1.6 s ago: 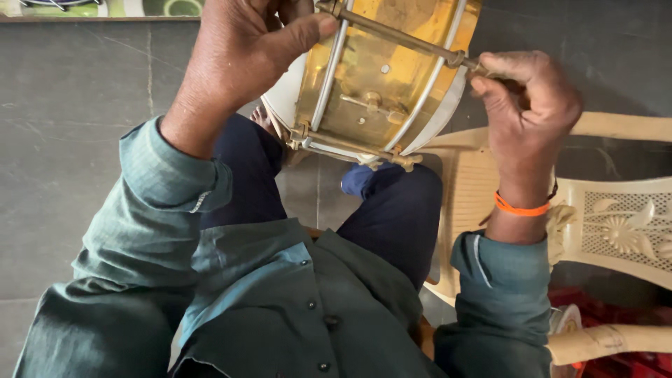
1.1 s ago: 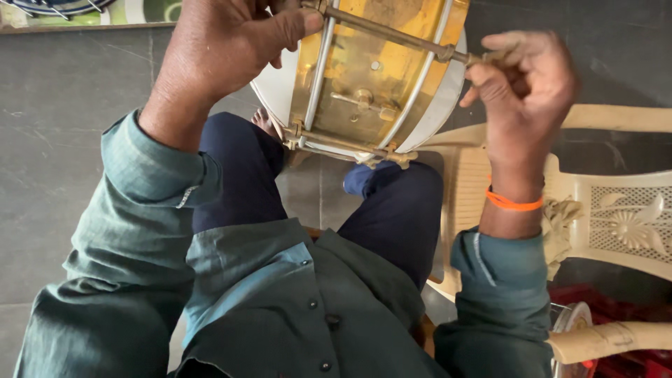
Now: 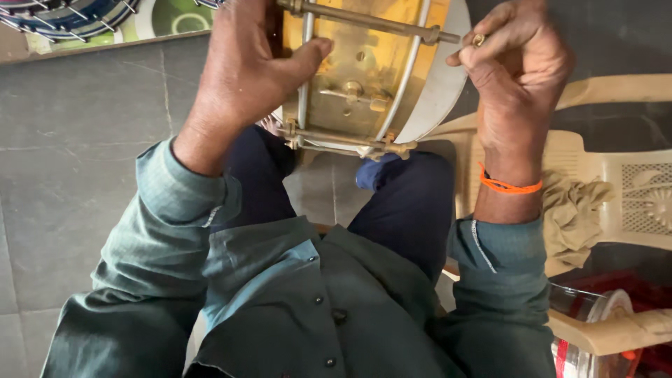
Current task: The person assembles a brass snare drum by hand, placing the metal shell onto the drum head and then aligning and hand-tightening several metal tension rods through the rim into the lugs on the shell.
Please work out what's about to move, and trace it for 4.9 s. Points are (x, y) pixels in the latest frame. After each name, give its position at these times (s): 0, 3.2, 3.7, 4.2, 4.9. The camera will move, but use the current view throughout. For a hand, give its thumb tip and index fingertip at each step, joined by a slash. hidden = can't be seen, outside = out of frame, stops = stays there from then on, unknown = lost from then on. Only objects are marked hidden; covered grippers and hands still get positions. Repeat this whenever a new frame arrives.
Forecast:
brass snare drum: (362, 71) outside (386, 15) (376, 25) (375, 27)
brass tension rod with wing head: (373, 22) outside outside outside hidden
brass tension rod with wing head: (344, 140) (344, 140) (344, 140) (344, 140) (369, 46)
left hand: (320, 46)/(303, 7) outside unknown
right hand: (463, 44)/(485, 34) outside outside (486, 38)/(470, 45) (429, 94)/(443, 84)

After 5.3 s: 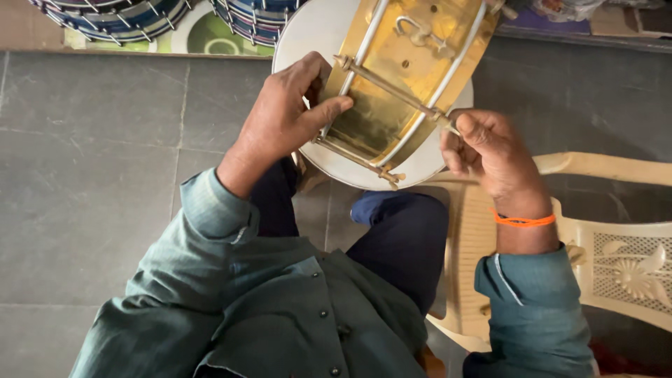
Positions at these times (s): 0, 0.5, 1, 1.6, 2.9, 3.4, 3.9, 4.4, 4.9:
brass tension rod with wing head: (395, 92) (388, 99) (384, 106) (386, 90) (394, 93) stops
left hand: (349, 103)/(325, 76) (348, 111)/(342, 59) (341, 112)/(334, 62) (344, 102)/(337, 52) (350, 112)/(339, 59) (344, 107)/(331, 57) (343, 105)/(330, 59) (345, 106)/(334, 56) (347, 104)/(337, 54)
right hand: (469, 121)/(447, 142) (452, 145)/(443, 145) (428, 153)/(451, 149) (457, 125)/(452, 152) (441, 127)/(473, 123) (470, 129)/(449, 152) (443, 135)/(459, 115) (454, 127)/(464, 116) (453, 120)/(452, 126)

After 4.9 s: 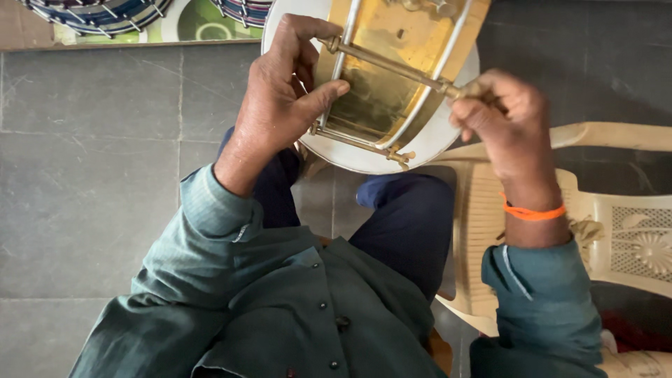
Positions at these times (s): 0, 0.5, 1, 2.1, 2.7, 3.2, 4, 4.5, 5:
brass tension rod with wing head: (391, 65) (391, 67) (394, 67) (401, 69) (400, 65) (402, 65) (407, 67) stops
left hand: (345, 85)/(330, 30) (346, 88)/(331, 31) (347, 90)/(328, 38) (327, 46)/(323, 33) (326, 44)/(312, 52) (326, 40)/(312, 48) (331, 52)/(320, 35) (333, 47)/(315, 45) (333, 25)/(320, 35)
right hand: (461, 95)/(460, 101) (464, 101)/(473, 94) (452, 150)/(448, 132) (459, 155)/(503, 128) (459, 154)/(476, 125) (473, 151)/(501, 110) (460, 146)/(512, 118) (446, 152)/(487, 121) (442, 153)/(485, 117)

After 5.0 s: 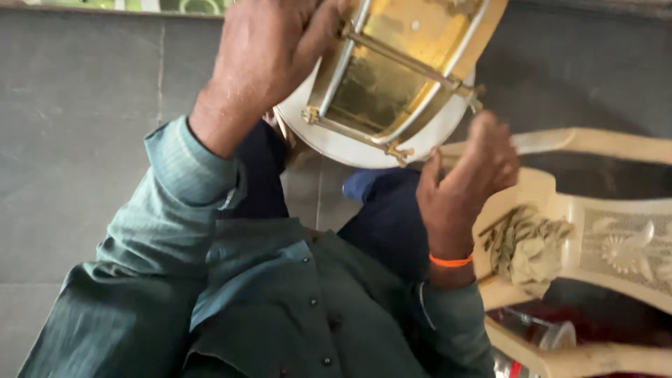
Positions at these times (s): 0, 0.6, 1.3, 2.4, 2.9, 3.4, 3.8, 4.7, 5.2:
brass snare drum: (401, 61) (402, 63) (407, 54) (400, 35) (431, 13) outside outside outside outside
brass tension rod with wing head: (405, 61) (400, 61) (410, 60) (432, 0) outside outside outside outside outside
left hand: (331, 11)/(317, 20) (329, 44)/(316, 23) (338, 21)/(324, 12) outside outside outside outside outside outside
right hand: (433, 151)/(478, 118) (461, 130)/(489, 87) (466, 121)/(472, 100) unknown

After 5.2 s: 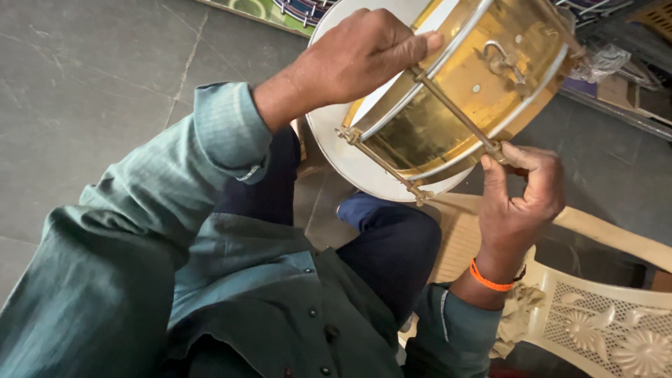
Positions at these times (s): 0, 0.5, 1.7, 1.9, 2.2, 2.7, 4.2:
brass snare drum: (462, 92) (469, 94) (477, 104) (477, 103) (471, 107) (474, 111) (469, 134)
brass tension rod with wing head: (455, 111) (462, 114) (471, 118) (475, 118) (465, 121) (469, 126) (545, 190)
left hand: (430, 44)/(394, 64) (435, 48)/(401, 64) (441, 52)/(395, 80) (446, 65)/(412, 71) (438, 54)/(402, 73) (446, 65)/(410, 77) outside/(273, 23)
right hand: (486, 154)/(506, 156) (491, 154)/(512, 158) (498, 158)/(519, 160) (497, 157)/(518, 159) (491, 161)/(512, 164) (494, 163)/(514, 168) (533, 183)/(549, 176)

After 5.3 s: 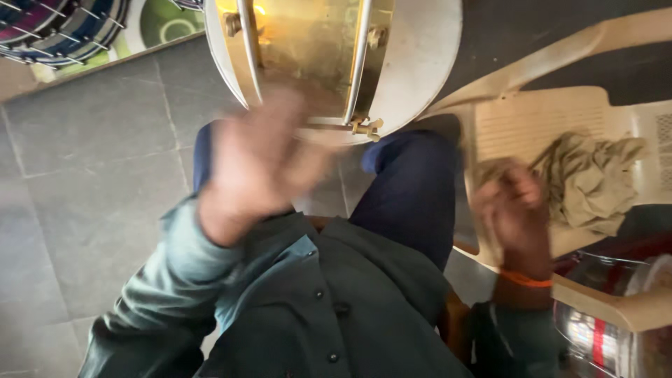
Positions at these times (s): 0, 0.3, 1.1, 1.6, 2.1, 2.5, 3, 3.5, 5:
brass snare drum: (307, 50) (298, 42) outside outside outside outside outside outside outside
brass tension rod with wing head: (336, 128) (336, 128) (336, 128) outside outside outside outside outside outside
left hand: (331, 136)/(315, 108) (260, 81)/(214, 34) unknown
right hand: (473, 184)/(467, 174) (544, 171)/(549, 159) (422, 119)/(423, 86) outside outside outside outside outside outside/(412, 4)

